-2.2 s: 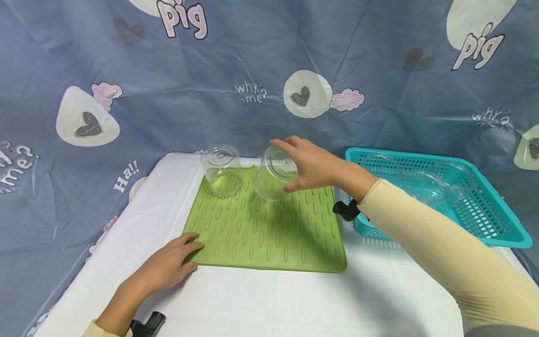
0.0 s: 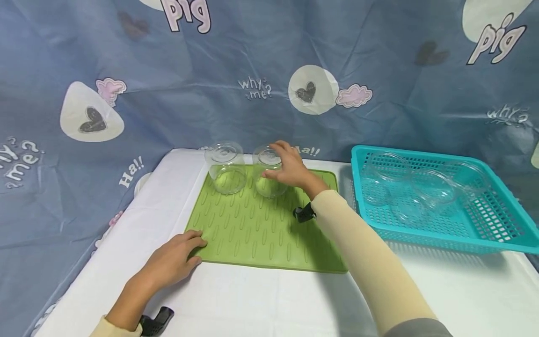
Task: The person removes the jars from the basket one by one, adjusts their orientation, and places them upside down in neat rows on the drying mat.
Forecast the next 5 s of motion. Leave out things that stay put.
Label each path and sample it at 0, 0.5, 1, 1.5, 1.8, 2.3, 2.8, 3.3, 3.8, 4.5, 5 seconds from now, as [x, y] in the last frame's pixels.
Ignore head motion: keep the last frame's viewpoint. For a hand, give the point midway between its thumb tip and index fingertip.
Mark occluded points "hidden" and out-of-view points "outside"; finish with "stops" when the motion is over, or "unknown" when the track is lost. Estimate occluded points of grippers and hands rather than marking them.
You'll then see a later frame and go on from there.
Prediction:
clear plastic jar: [383, 179] [383, 179] [383, 179] [383, 179] [383, 179] [383, 179] [383, 179] [381, 176] [382, 177] [390, 164] [410, 153]
right hand: [260, 159] [262, 153] [294, 159] [340, 160] [365, 158] [387, 158] [381, 167] [375, 164] [374, 164] [387, 153] [418, 141]

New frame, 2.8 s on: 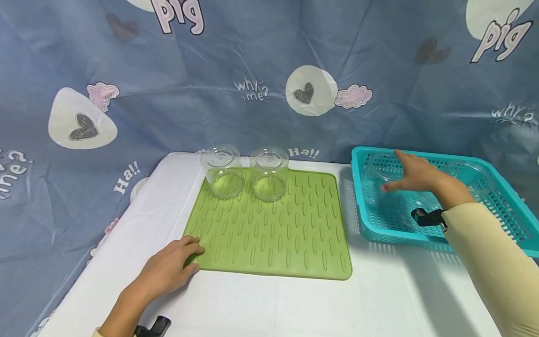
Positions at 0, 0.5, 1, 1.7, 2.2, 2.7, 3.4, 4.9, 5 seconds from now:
clear plastic jar: [383, 180] [382, 180] [383, 181] [391, 168] [411, 157] [403, 157] [323, 185] [275, 235] [274, 237]
left hand: [197, 260] [197, 260] [197, 261] [197, 260] [197, 260] [197, 260] [189, 246] [258, 223] [257, 225]
right hand: [382, 168] [376, 166] [375, 166] [389, 154] [420, 142] [406, 140] [319, 181] [255, 228] [255, 230]

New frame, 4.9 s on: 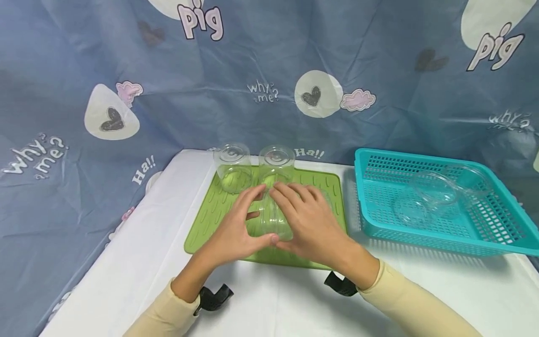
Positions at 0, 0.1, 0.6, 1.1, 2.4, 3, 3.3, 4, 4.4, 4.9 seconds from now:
clear plastic jar: [283, 218] [283, 220] [278, 225] [284, 221] [334, 226] [334, 204] [333, 199] [329, 177] [324, 171] [321, 172]
left hand: [267, 211] [266, 212] [258, 222] [249, 214] [211, 240] stops
right hand: [265, 215] [264, 217] [266, 229] [296, 215] [342, 225] [335, 204] [332, 196] [327, 170] [320, 163] [316, 163]

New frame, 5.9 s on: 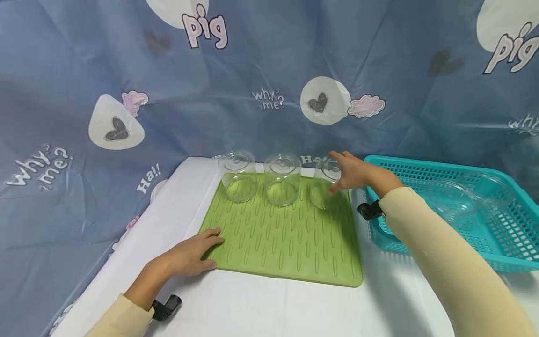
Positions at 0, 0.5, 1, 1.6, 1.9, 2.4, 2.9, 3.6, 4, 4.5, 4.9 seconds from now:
right hand: [321, 171] [319, 171] [318, 171] [316, 169] [316, 169] [321, 164] [390, 165] [452, 180] [457, 185] [443, 191] [433, 191]

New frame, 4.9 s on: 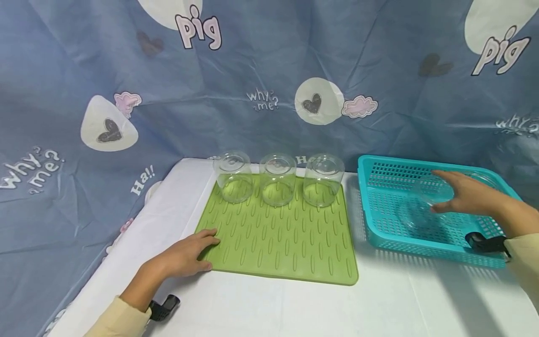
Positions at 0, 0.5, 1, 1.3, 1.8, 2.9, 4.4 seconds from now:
clear plastic jar: [427, 204] [409, 203] [401, 204] [401, 203] [403, 196] [417, 175] [392, 163]
right hand: [425, 190] [407, 189] [403, 190] [401, 190] [401, 184] [419, 164] [390, 154]

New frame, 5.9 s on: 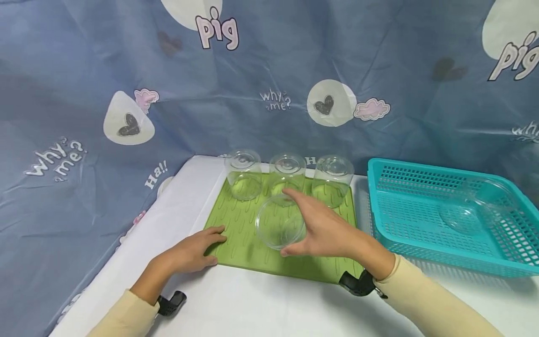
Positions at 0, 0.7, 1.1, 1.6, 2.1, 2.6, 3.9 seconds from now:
clear plastic jar: [282, 222] [282, 226] [281, 222] [293, 226] [293, 222] [294, 225] [286, 239]
left hand: [217, 250] [218, 249] [218, 249] [217, 247] [243, 217] [262, 222] [263, 231]
right hand: [277, 218] [273, 223] [271, 221] [272, 224] [270, 221] [273, 225] [288, 239]

